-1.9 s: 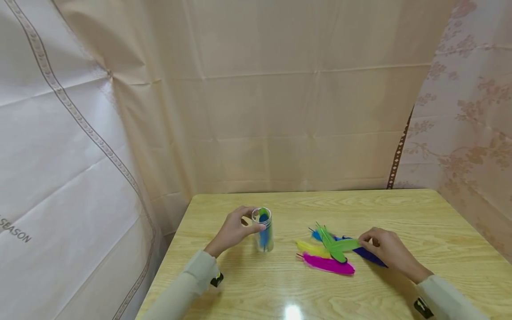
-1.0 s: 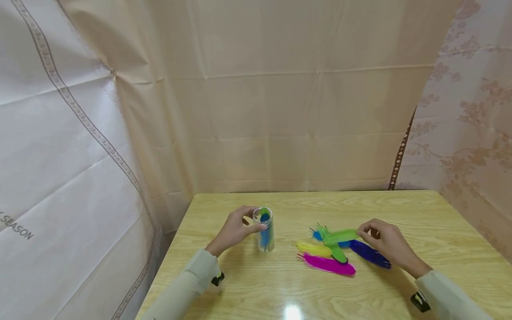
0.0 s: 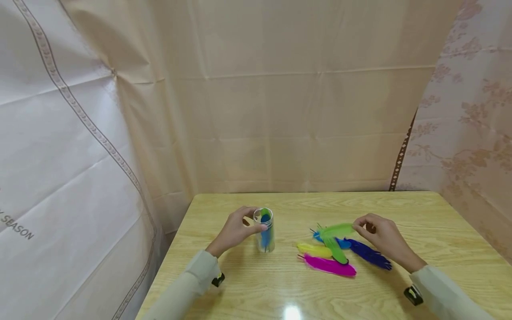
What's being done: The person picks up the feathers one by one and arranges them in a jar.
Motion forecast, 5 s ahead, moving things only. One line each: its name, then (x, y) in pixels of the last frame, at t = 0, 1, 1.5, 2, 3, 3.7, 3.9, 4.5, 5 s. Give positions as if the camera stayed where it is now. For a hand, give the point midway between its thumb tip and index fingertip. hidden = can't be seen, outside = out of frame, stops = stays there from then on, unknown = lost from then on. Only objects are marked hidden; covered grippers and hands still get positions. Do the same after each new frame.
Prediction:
light green feather: (336, 231) (327, 222) (322, 219) (317, 215) (305, 208) (296, 205) (293, 203) (284, 203) (277, 206)
right hand: (354, 227) (344, 218) (339, 214) (335, 211) (323, 204) (314, 201) (311, 199) (301, 199) (294, 200)

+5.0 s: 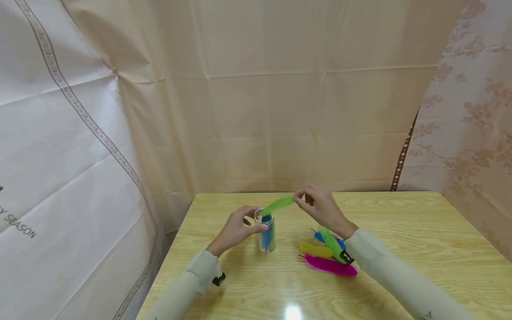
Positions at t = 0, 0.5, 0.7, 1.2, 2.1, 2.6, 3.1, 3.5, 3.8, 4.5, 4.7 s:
light green feather: (278, 205) (270, 210) (267, 213) (265, 217) (261, 231) (263, 235) stops
right hand: (295, 200) (286, 203) (283, 205) (274, 210) (260, 217) (262, 215) (281, 209) (300, 213) (310, 216) (340, 226) (348, 229)

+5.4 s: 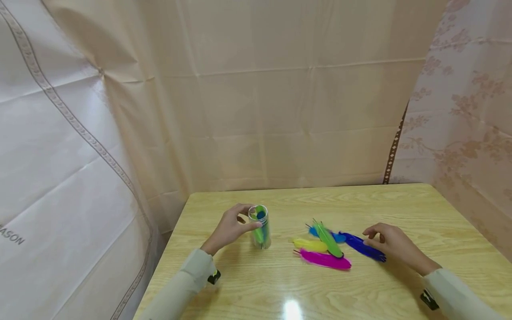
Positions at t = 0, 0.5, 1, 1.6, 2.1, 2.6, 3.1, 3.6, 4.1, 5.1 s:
dark blue feather: (364, 247) (361, 246) (360, 246) (363, 245) (362, 241) (360, 230) (357, 228) (353, 226) (345, 221) (330, 216)
right hand: (364, 239) (372, 249) (376, 255) (378, 247) (379, 241) (379, 227) (376, 224) (370, 220) (363, 216) (347, 210)

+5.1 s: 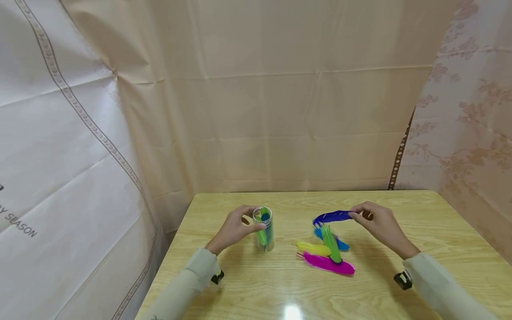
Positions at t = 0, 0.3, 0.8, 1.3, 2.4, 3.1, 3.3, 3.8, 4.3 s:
dark blue feather: (333, 217) (326, 213) (316, 210) (310, 207) (292, 204) (279, 206) (276, 207) (269, 211) (266, 218)
right hand: (351, 214) (343, 211) (334, 207) (328, 204) (309, 200) (295, 200) (291, 201) (280, 203) (269, 212)

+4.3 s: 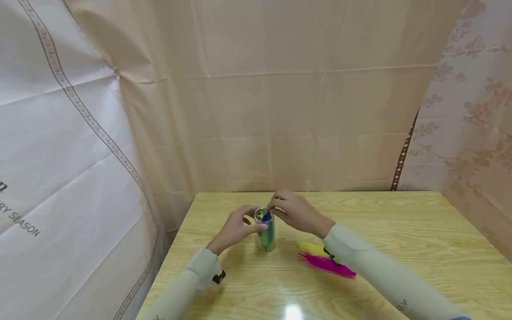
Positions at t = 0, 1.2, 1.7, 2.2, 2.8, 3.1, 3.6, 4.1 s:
dark blue feather: (267, 219) (266, 233) stops
right hand: (270, 212) (279, 209) (297, 212) (311, 216) (327, 223) (333, 228) (337, 241) (336, 258)

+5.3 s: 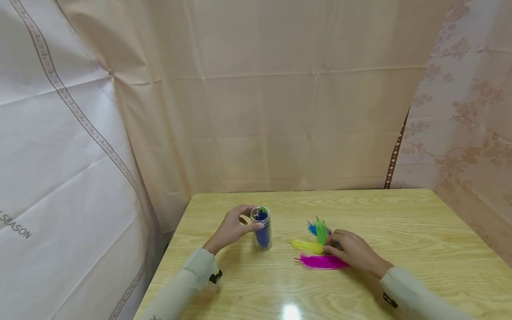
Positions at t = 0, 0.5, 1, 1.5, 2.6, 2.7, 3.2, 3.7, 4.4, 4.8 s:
yellow feather: (307, 246) (307, 246) (301, 244) (301, 245) (302, 245) (302, 244) (301, 232) (300, 225) (294, 217) (291, 212)
right hand: (325, 248) (316, 239) (311, 248) (315, 251) (316, 237) (316, 235) (316, 225) (314, 219) (309, 212) (307, 207)

